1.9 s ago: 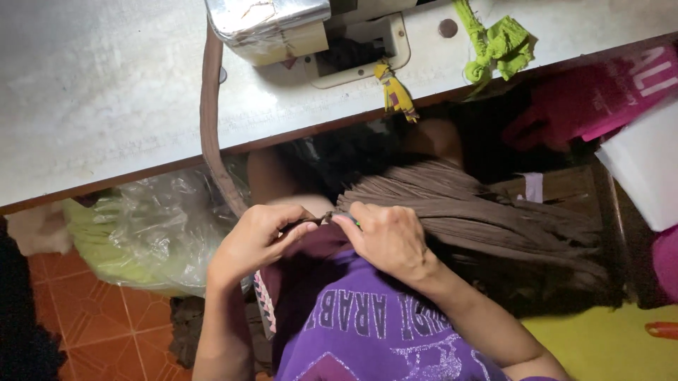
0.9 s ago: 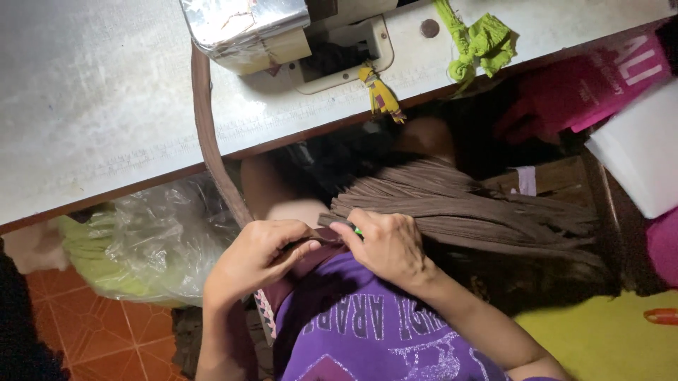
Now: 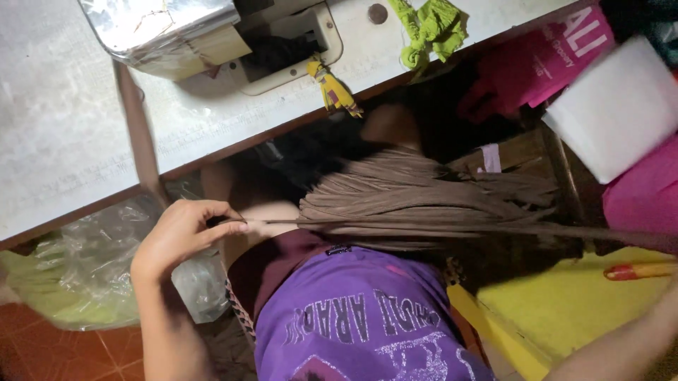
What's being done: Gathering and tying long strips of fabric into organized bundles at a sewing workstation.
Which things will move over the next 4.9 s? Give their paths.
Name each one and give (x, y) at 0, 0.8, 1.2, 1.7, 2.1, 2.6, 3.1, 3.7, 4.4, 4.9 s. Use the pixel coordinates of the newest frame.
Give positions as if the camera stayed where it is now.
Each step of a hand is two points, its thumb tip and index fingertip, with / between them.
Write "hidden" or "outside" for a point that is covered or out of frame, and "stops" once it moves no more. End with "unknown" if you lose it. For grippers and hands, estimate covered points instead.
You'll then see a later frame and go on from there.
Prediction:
green thread snips: hidden (411, 219) (315, 221) (492, 206) (568, 230) (623, 247) (517, 237) (319, 217) (302, 214) (318, 212)
long brown fabric strip: (466, 228) (366, 220) hidden hidden hidden hidden hidden hidden hidden hidden
long brown fabric strip: (136, 122) (142, 166) (145, 169) (282, 241) (457, 237) (443, 225) hidden hidden hidden hidden
left hand: (247, 230)/(239, 232) (251, 226)/(252, 238) (252, 237)/(258, 244) (269, 257)/(255, 261) (252, 233)/(249, 246) (257, 209)/(267, 215) (264, 208)/(267, 199) (279, 215)/(277, 219) (282, 228)/(277, 229) (245, 235)/(245, 242)

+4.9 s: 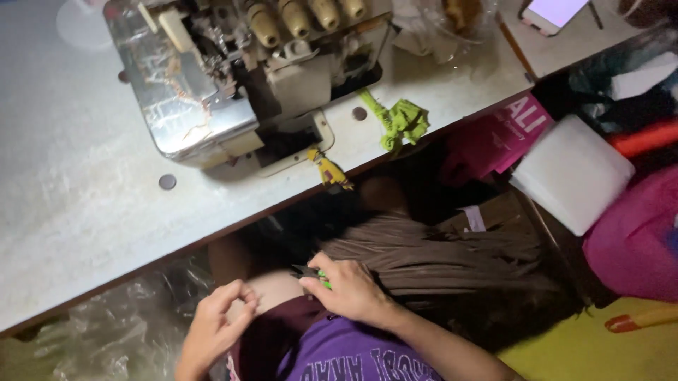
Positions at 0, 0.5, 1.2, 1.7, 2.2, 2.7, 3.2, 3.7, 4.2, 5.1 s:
green thread snips: (319, 276) (411, 97) (418, 108) stops
bundle of brown fabric strips: (429, 256) (429, 256) (429, 256) (429, 256) (416, 279) (400, 285) (396, 284) (395, 283) (394, 280) (431, 270)
lilac fabric tie strip: (475, 219) (473, 218) (470, 216) (576, 251) (537, 345) hidden hidden hidden hidden (466, 273)
right hand: (305, 277)/(313, 268) (403, 105)/(409, 85) (466, 220)/(479, 221) (634, 242)/(645, 235) (458, 380)/outside (415, 362)/(421, 346) (416, 352)/(421, 344) (415, 345)/(418, 345) (442, 348)/(443, 359) (457, 267)/(451, 261)

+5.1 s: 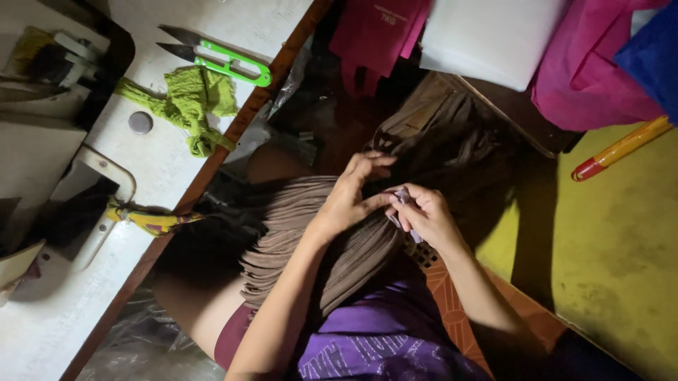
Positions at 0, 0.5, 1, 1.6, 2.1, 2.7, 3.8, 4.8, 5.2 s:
bundle of brown fabric strips: (360, 228) (363, 237) (358, 244) (357, 249) (359, 248) (359, 249) (358, 240) (359, 245) (356, 247)
lilac fabric tie strip: (403, 206) (418, 212) (404, 231) (390, 203) (390, 202) (382, 193) (381, 199) (414, 203) (400, 200)
left hand: (394, 201)/(394, 170) (402, 207)/(397, 206) (398, 227)/(388, 224) (410, 222)/(396, 233) (405, 205)/(393, 220) (406, 218)/(400, 211) (386, 198)/(378, 199) (409, 222)/(407, 218) (406, 213)/(397, 213)
right hand: (394, 202)/(385, 198) (430, 218)/(415, 192) (384, 205)/(374, 204) (399, 171)/(393, 156) (414, 233)/(410, 228) (406, 216)/(399, 198) (405, 229)/(406, 226) (414, 206)/(423, 190) (404, 220)/(408, 211)

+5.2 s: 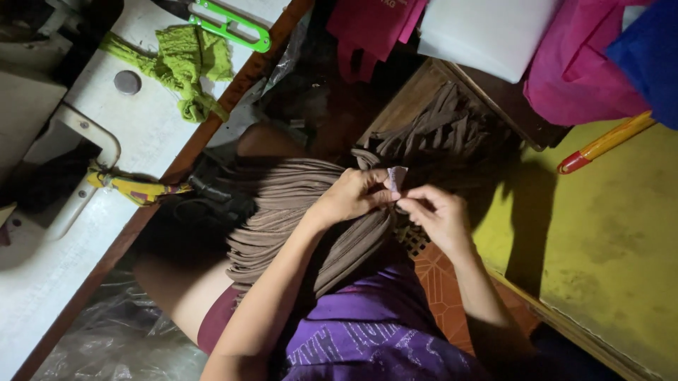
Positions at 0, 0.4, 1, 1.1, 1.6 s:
bundle of brown fabric strips: (352, 225) (349, 227) (346, 212) (346, 211) (344, 206)
lilac fabric tie strip: (395, 183) (390, 185) (395, 210) (389, 209) (384, 191)
left hand: (401, 196)/(392, 196) (395, 187)/(385, 187) (385, 202)/(389, 192) (384, 203)/(384, 194) (371, 201)/(368, 205)
right hand: (398, 203)/(402, 195) (395, 202)/(398, 201) (387, 186)/(388, 186) (393, 196)/(392, 194) (401, 174)/(398, 171)

